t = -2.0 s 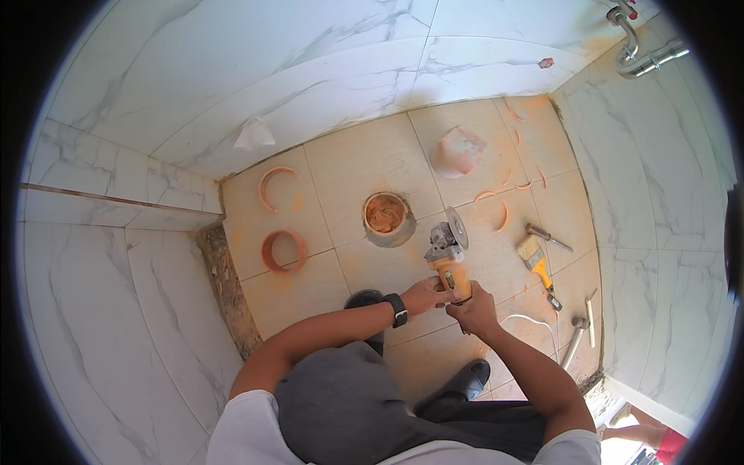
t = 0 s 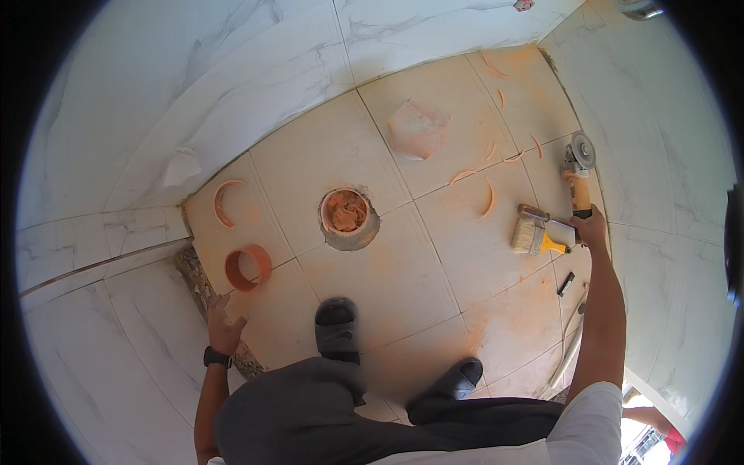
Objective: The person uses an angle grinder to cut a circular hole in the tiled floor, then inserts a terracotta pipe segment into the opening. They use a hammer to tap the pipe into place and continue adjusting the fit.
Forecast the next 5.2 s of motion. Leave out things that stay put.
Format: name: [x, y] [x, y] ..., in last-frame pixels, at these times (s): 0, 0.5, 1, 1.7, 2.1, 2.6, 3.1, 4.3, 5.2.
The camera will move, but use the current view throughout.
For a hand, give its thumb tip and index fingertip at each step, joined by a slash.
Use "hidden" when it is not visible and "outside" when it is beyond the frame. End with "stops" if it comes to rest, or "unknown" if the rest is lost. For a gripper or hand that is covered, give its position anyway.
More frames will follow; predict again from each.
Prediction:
C-shaped orange pipe offcut: [217, 199] [217, 199] [221, 194] [203, 254] [202, 263] stops
terracotta pipe ring segment: [248, 267] [248, 267] [248, 267] [249, 266] [250, 265] [345, 223] stops
left hand: [242, 320]/[227, 296] [247, 284]/[219, 267] [225, 214]/[214, 217] [212, 265]/[213, 280] [241, 275]/[239, 272] [343, 248]/[336, 233] [346, 239]/[340, 234] [346, 242]/[340, 232] [353, 243]/[350, 239]
right hand: [570, 220]/[579, 210] [580, 216]/[596, 207] [513, 286]/[509, 247] [273, 277]/[290, 259] [267, 266]/[277, 263] [377, 214]/[384, 216] [380, 214]/[387, 217] [376, 212]/[382, 218] [379, 218]/[384, 225]

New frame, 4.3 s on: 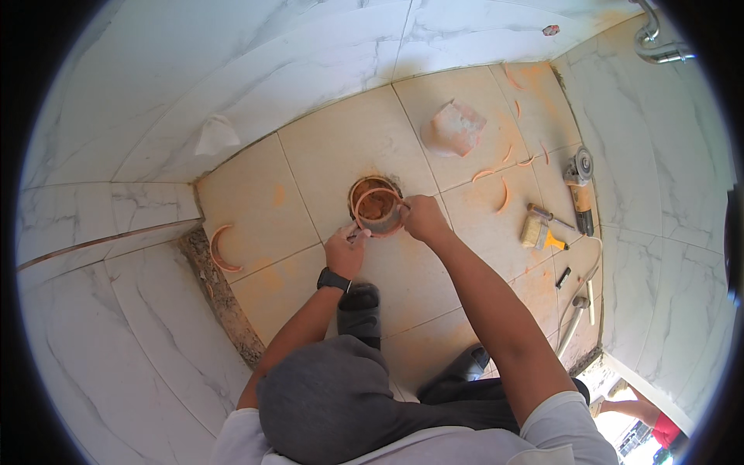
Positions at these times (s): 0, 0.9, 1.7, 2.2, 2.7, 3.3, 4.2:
left hand: [367, 233]/[360, 223] [375, 235]/[370, 230] [382, 238]/[369, 187] [378, 240]/[367, 184] [369, 243]/[345, 197] [370, 238]/[351, 198] [367, 223]/[358, 194]
right hand: [400, 206]/[403, 211] [402, 211]/[404, 218] [400, 207]/[409, 222] [390, 213]/[402, 220] [393, 218]/[398, 214] [392, 220]/[398, 221] [405, 211]/[417, 216]

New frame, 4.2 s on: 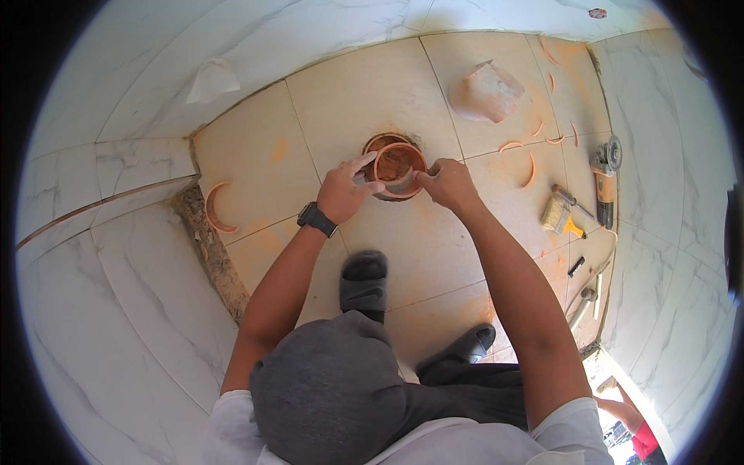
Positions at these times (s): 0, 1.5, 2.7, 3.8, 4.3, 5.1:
terracotta pipe ring segment: [399, 171] [402, 172] [405, 173] [450, 164] [445, 168] [398, 172]
left hand: [380, 184]/[372, 152] [390, 193]/[379, 185] [391, 198]/[378, 184] [406, 218]/[397, 161] [410, 231]/[402, 171] [366, 195]/[360, 161]
right hand: [422, 174]/[434, 182] [426, 169]/[428, 177] [429, 173]/[437, 174] [475, 176]/[475, 184] [470, 180]/[470, 188] [423, 178]/[426, 182]

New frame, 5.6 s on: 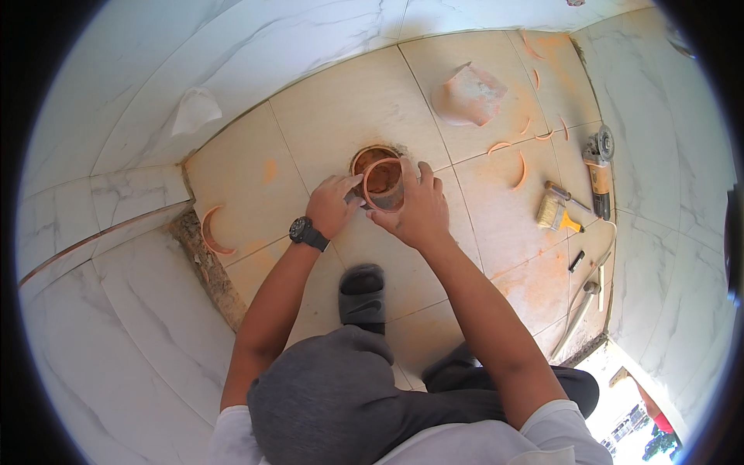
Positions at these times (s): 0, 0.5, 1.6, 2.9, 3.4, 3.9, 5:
terracotta pipe ring segment: [387, 185] [380, 182] [380, 187] [385, 184] [379, 181] [376, 183] [282, 236]
left hand: [358, 201]/[361, 175] [353, 204]/[361, 174] [378, 217]/[358, 156] [387, 210]/[376, 155] [381, 207]/[367, 151] [378, 204]/[373, 149] [290, 256]/[288, 211]
right hand: [388, 207]/[409, 164] [374, 210]/[382, 156] [407, 203]/[387, 160] [410, 201]/[411, 201] [400, 226]/[399, 208] [599, 290]/[604, 287] [583, 296]/[591, 294]

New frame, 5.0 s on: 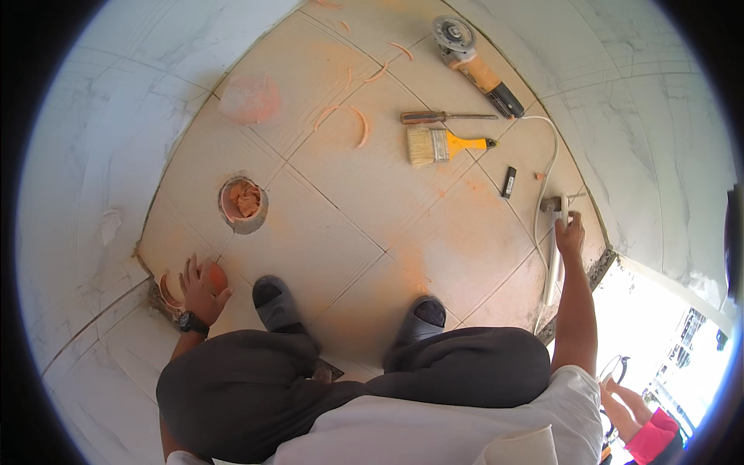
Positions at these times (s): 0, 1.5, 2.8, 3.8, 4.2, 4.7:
white-handled hammer: [555, 232] [294, 186] [269, 194] [282, 197] [273, 191] [267, 199]
white-handled nail chisel: [565, 216] [198, 267] [230, 261] [226, 255] [225, 261] [233, 262]
left hand: [224, 291]/[205, 258] [204, 230]/[219, 231] [261, 230]/[259, 224] [260, 227]/[260, 219] [254, 234]/[251, 224] [261, 234]/[258, 227]
right hand: [560, 218]/[570, 212] [270, 234]/[300, 203] [245, 211]/[272, 201] [253, 215]/[285, 211] [244, 211]/[275, 207] [244, 218]/[270, 208]

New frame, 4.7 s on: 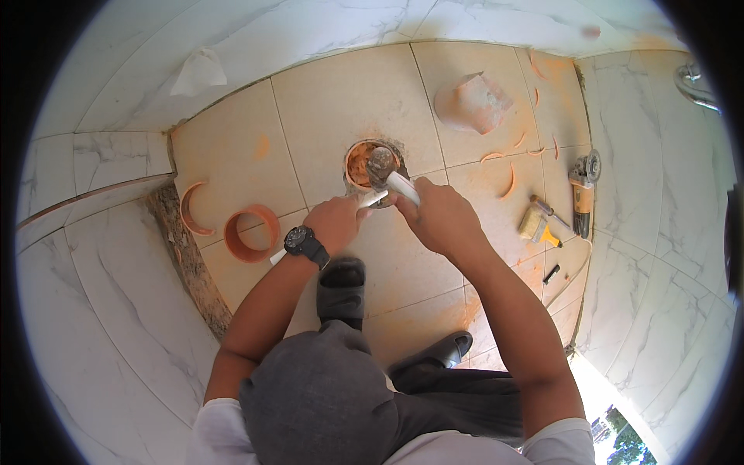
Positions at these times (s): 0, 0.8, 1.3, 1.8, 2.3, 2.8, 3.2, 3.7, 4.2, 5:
white-handled hammer: [400, 184] [408, 197] [408, 209] [421, 195] [408, 173] [405, 181] [417, 201] [424, 183] [412, 172] [426, 178]
white-handled nail chisel: [329, 226] [327, 228] [326, 226] [336, 230] [334, 222] [333, 224] [334, 226] [344, 225] [339, 213] [343, 212]
left hand: [366, 211]/[356, 199] [366, 214]/[359, 195] [365, 218]/[360, 198] [370, 215]/[362, 198] [370, 209]/[360, 197] [370, 210]/[359, 199] [372, 213]/[366, 196] [374, 213]/[365, 202] [376, 203]/[364, 198] [382, 204]/[369, 198]
right hand: [396, 197]/[420, 203] [400, 209]/[426, 218] [400, 215]/[426, 223] [413, 204]/[438, 219] [401, 188]/[426, 195] [398, 196]/[425, 203] [408, 210]/[432, 221] [414, 194]/[438, 205] [405, 179]/[430, 190] [415, 184]/[436, 205]

